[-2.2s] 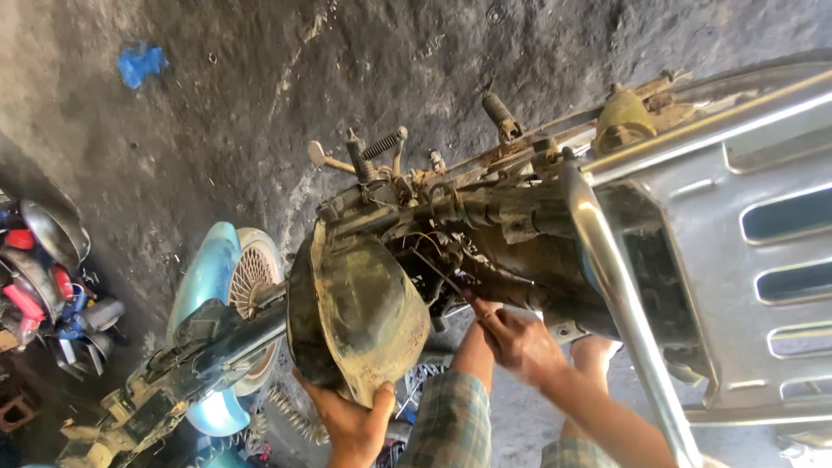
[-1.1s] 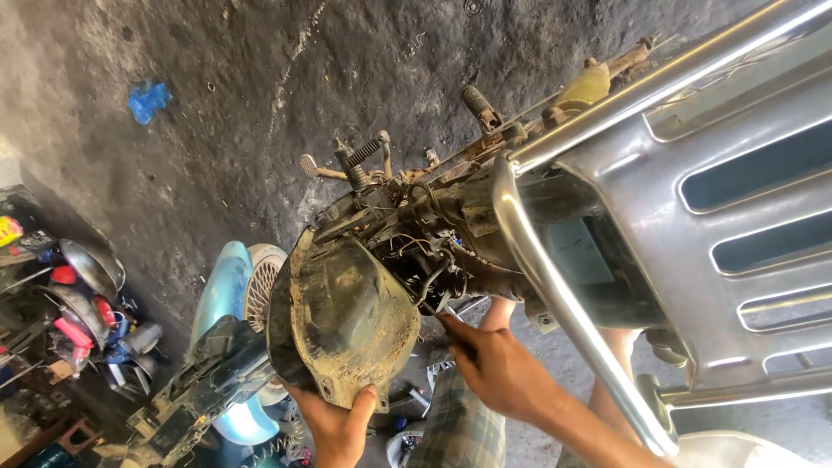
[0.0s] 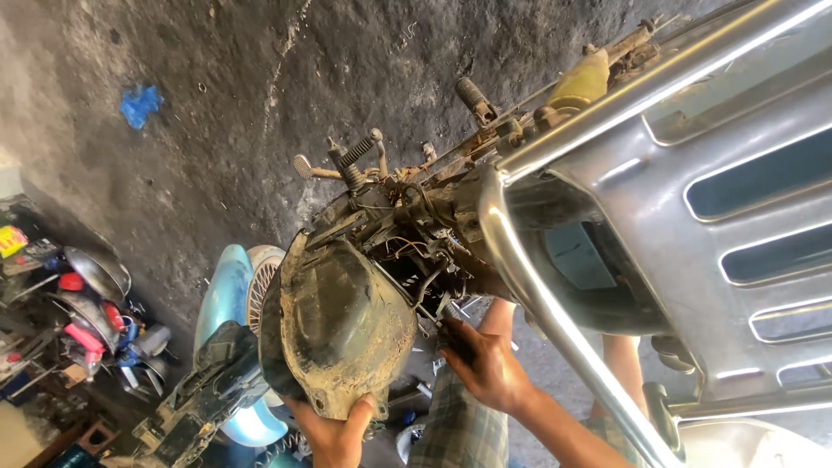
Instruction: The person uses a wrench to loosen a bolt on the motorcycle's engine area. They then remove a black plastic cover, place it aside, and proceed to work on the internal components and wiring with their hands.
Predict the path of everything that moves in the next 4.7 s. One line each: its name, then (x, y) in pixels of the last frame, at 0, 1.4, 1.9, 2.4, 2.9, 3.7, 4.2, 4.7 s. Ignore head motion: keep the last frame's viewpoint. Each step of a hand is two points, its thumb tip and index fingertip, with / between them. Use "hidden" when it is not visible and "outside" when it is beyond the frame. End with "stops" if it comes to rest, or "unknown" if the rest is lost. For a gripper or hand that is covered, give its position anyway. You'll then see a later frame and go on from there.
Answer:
dirty black fuel tank: (338, 328) (338, 328) (332, 325) (334, 332) (317, 325) (314, 334) stops
long black-handled screwdriver: (437, 322) (438, 336) (417, 316) (415, 305) (436, 302) (435, 268) (419, 255) (415, 273)
left hand: (365, 401)/(290, 358) (373, 394)/(306, 359) (360, 399)/(296, 352) (366, 405)/(304, 356) (354, 394)/(272, 363) (428, 367)/(420, 326) (404, 265)/(400, 269) (387, 266)/(391, 257)
right hand: (448, 354)/(447, 319) (462, 381)/(457, 334) (448, 376)/(430, 320) (455, 358)/(433, 314) (434, 329)/(441, 309) (415, 289)/(415, 290) (421, 287)/(431, 272) (415, 293)/(422, 277)

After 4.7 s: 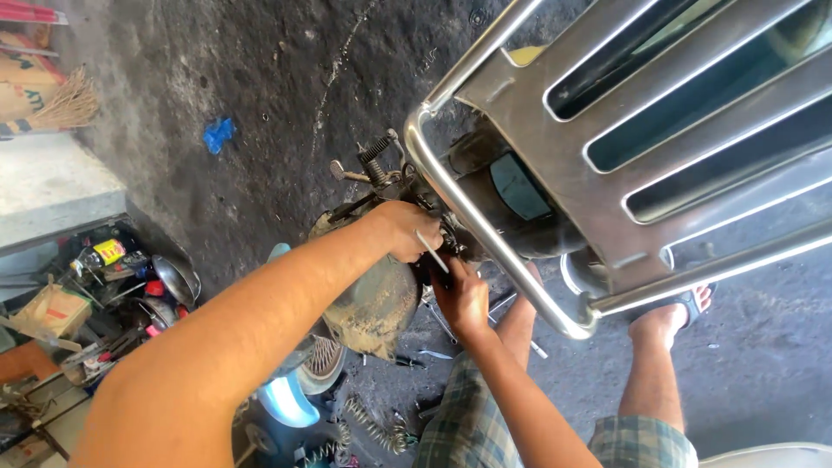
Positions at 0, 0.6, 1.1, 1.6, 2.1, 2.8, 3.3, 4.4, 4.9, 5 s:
dirty black fuel tank: (364, 299) (364, 299) (364, 299) (364, 299) (364, 299) (364, 299) (346, 281) (358, 279) (361, 270) (362, 271)
long black-handled screwdriver: (435, 257) (415, 280) (415, 281) (409, 264) (426, 275) (429, 322) (423, 294) (434, 276) (433, 267) (434, 268)
left hand: (412, 252)/(417, 245) (401, 260)/(415, 240) (403, 252)/(416, 241) (405, 261)/(415, 236) (407, 250)/(416, 237) (389, 361)/(402, 273) (363, 378)/(358, 362) (371, 379)/(363, 364) (367, 362)/(358, 354) (367, 362)/(357, 354)
right hand: (435, 274)/(441, 261) (438, 273)/(432, 261) (440, 275)/(431, 263) (424, 278)/(427, 268) (429, 292)/(440, 276) (437, 368)/(439, 322) (432, 322)/(429, 296) (465, 315)/(450, 278) (535, 256)/(473, 262) (539, 260)/(472, 266)

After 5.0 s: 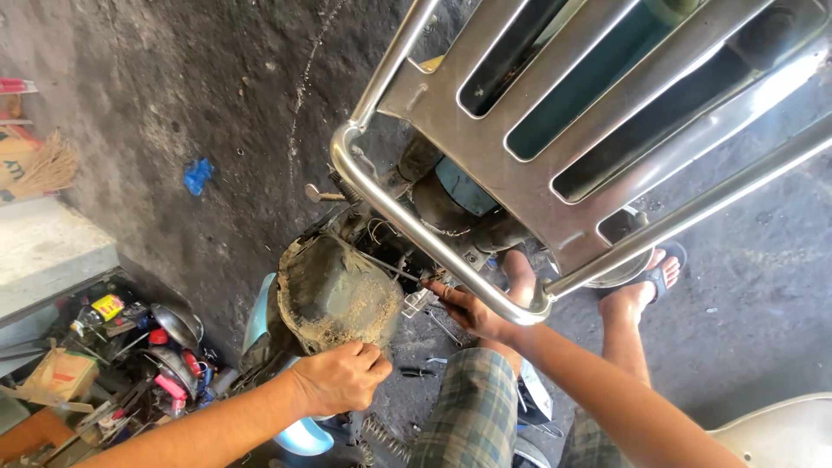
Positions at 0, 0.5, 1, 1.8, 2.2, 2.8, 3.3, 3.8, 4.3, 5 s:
long black-handled screwdriver: (413, 278) (416, 281) (419, 279) (421, 339) (430, 334) (425, 304) (422, 280) (503, 345) (542, 323) (587, 321)
left hand: (360, 386)/(349, 380) (360, 393)/(349, 383) (359, 396)/(351, 381) (379, 310)/(376, 304) (392, 259)/(373, 256) (397, 251)/(376, 258) (406, 257)/(393, 266) (398, 261)/(384, 254) (385, 233)/(382, 227) (501, 369)/(499, 366)
right hand: (515, 252)/(452, 269) (510, 248)/(457, 264) (488, 263)/(455, 262) (435, 378)/(431, 340) (439, 343)/(437, 317) (454, 306)/(454, 314) (428, 271)/(438, 282) (491, 321)/(496, 305) (589, 329)/(571, 339) (577, 329)/(583, 325)

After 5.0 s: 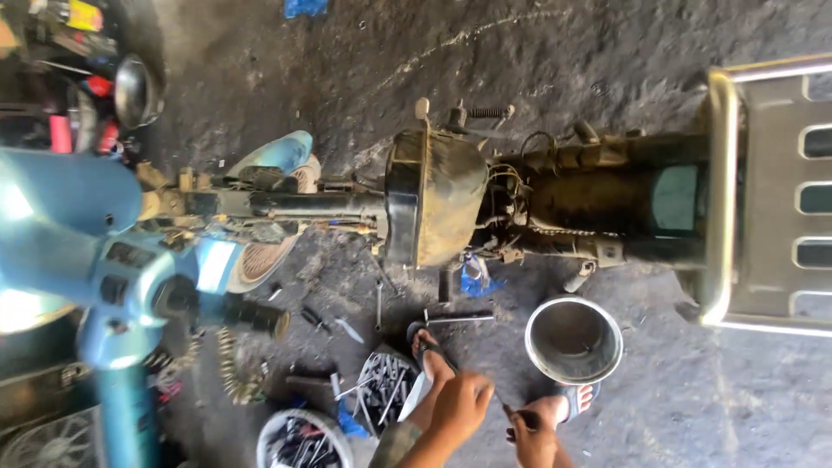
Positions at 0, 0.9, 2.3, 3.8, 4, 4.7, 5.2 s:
long black-handled screwdriver: (511, 413) (443, 338) stops
left hand: (491, 386)/(487, 383) (412, 337)/(426, 329) (344, 216)/(332, 205) (335, 219)/(330, 207) (340, 217)/(334, 203) (341, 209)/(328, 202) (338, 213)/(327, 202)
right hand: (518, 410)/(522, 412) (562, 382)/(568, 382) (348, 218)/(351, 214) (337, 212)/(338, 205) (338, 218)/(338, 208) (342, 213)/(350, 202) (350, 203)/(357, 204)

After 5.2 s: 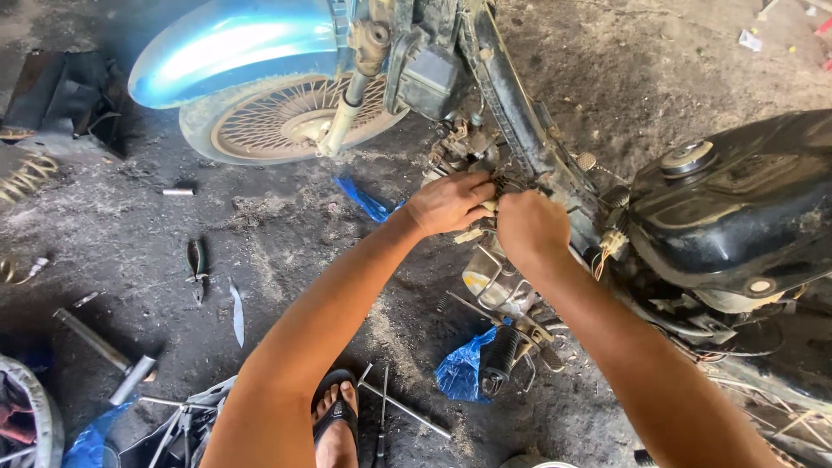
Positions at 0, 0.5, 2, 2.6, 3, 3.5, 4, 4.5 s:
fuel hose with beige filter: (491, 205) (493, 202) (497, 203) (501, 207) (499, 207) (503, 210) (502, 211) (507, 216)
left hand: (486, 212)/(490, 192) (492, 216)/(496, 196) (484, 221)/(478, 202) (490, 212)/(501, 199) (489, 213)/(499, 196) (485, 216)/(507, 197) (484, 216)/(498, 197) (493, 223)/(508, 198)
right hand: (513, 216)/(514, 222) (514, 222)/(517, 219) (511, 224)/(512, 218) (509, 215)/(517, 218) (503, 216)/(516, 210) (506, 218)/(520, 211) (498, 218)/(510, 216) (494, 219)/(508, 208)

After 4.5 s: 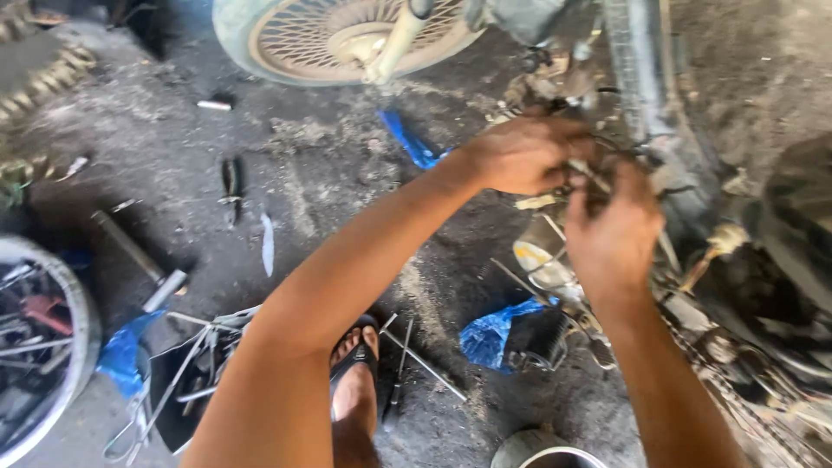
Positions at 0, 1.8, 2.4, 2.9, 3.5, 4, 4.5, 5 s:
dirty black fuel tank: (796, 221) (796, 221) (796, 221) (796, 221) (796, 221) (796, 221) (796, 221) outside
fuel hose with beige filter: (585, 172) hidden hidden hidden (618, 149) stops
thin metal T-handle wrench: (173, 386) (244, 308) (218, 336) (216, 338) hidden hidden hidden hidden
dark-handled pliers: hidden hidden hidden hidden (270, 320) (659, 316) outside outside
left hand: (567, 179)/(592, 150) (268, 296)/(271, 293) (283, 312)/(285, 315) (277, 319)/(274, 318) (273, 325)/(276, 309) (682, 331)/(676, 322) outside outside

